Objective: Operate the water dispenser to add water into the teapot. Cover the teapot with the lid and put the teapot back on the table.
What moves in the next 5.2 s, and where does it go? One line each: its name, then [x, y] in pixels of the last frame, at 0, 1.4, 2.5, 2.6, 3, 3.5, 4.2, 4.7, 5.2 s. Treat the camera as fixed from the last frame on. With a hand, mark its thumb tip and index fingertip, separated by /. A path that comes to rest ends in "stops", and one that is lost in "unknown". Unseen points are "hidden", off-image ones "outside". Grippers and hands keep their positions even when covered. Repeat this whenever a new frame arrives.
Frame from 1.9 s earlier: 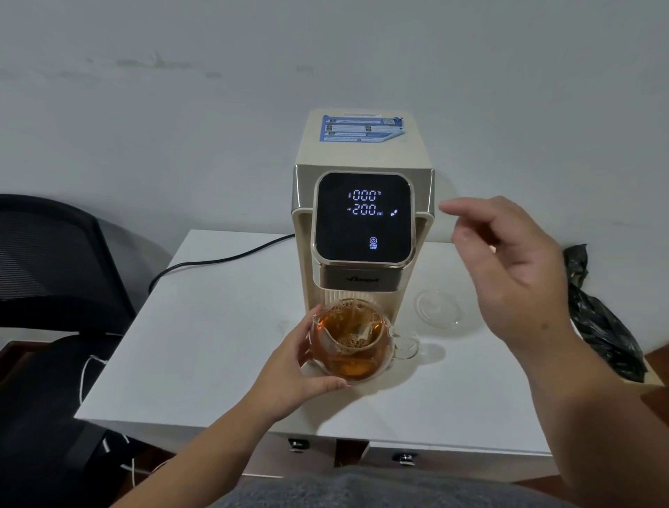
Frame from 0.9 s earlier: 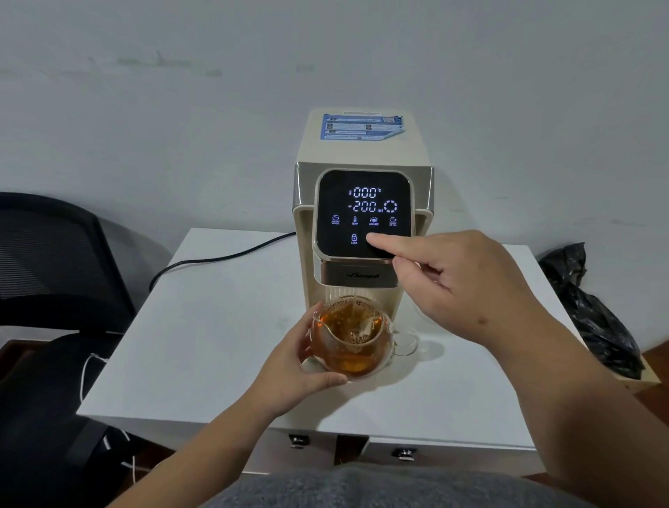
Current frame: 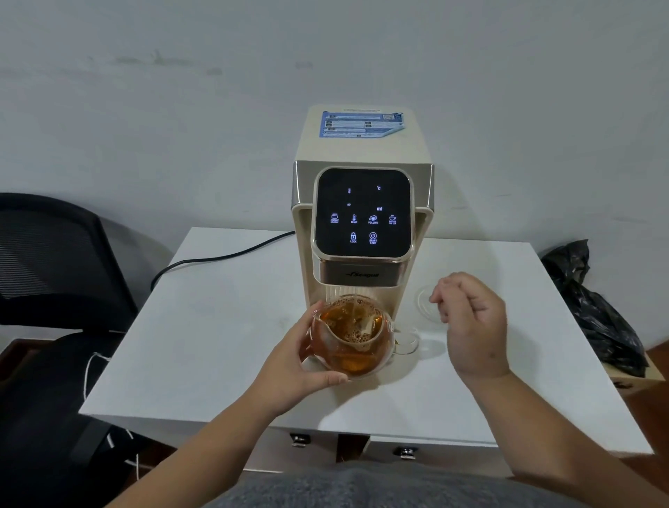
glass teapot: [352, 336] [354, 337] [378, 349] [389, 351] [438, 358] [458, 365] [462, 365] [459, 365] [455, 366]
glass teapot lid: [432, 304] [432, 304] [432, 304] [432, 304] [432, 304] [432, 304] [432, 304] [437, 303] [480, 294]
left hand: [353, 380]/[328, 302] [346, 372]/[325, 302] [364, 386]/[350, 315] [373, 387]/[359, 316] [426, 397]/[413, 322] [454, 406]/[429, 332] [457, 405]/[430, 332] [455, 403]/[424, 329] [445, 406]/[419, 334]
right hand: [441, 283]/[433, 307] [399, 316]/[398, 342] [426, 330]/[440, 357] [438, 335]/[453, 361] [488, 342]/[510, 371] [504, 348]/[526, 376] [490, 312]/[485, 313] [444, 297]/[442, 288] [488, 289]/[482, 283]

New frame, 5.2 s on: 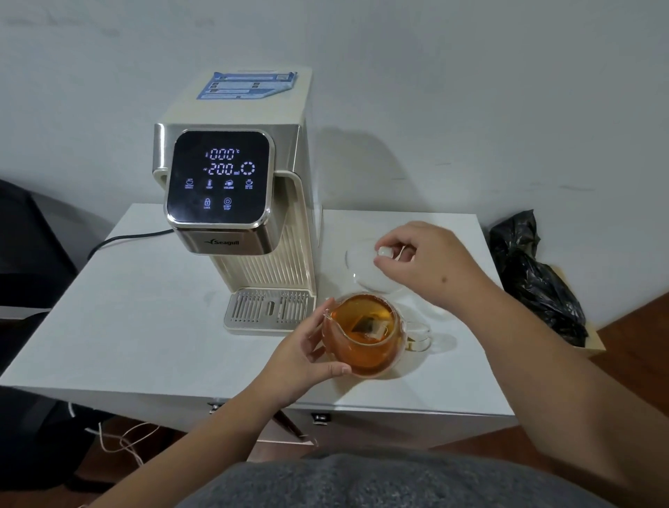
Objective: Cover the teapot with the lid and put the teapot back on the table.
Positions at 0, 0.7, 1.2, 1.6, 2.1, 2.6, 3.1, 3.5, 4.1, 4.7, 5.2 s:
glass teapot: [364, 335] [360, 338] [364, 337] [366, 335] [336, 345] [179, 445] hidden hidden hidden hidden hidden
glass teapot lid: [376, 263] [364, 319] [367, 317] [368, 314] [333, 323] [166, 416] hidden hidden hidden hidden hidden
left hand: [348, 374]/[334, 305] [352, 373]/[335, 302] [356, 373]/[338, 298] [355, 371]/[340, 296] [329, 388]/[300, 312] [177, 504]/[111, 423] unknown
right hand: [378, 258]/[374, 252] [359, 307]/[355, 297] [412, 303]/[402, 309] [412, 310]/[418, 341] [378, 309]/[389, 342] [221, 377]/[251, 402] outside unknown

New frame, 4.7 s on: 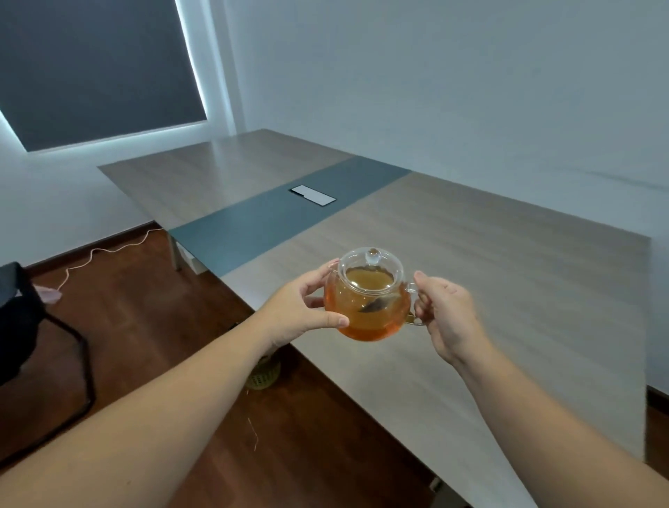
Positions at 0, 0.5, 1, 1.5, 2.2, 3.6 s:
glass teapot: [367, 300] [302, 213] [274, 181] [259, 170] [279, 172] [295, 188]
glass teapot lid: [370, 269] [304, 194] [277, 167] [264, 158] [284, 164] [299, 184]
left hand: [350, 323]/[344, 258] [287, 225]/[289, 191] [262, 192]/[266, 166] [245, 176]/[258, 156] [268, 177]/[278, 158] [283, 193]/[297, 182]
right hand: [415, 273]/[425, 304] [335, 199]/[335, 214] [301, 172]/[298, 177] [281, 166]/[277, 168] [298, 173]/[294, 172] [307, 188]/[305, 189]

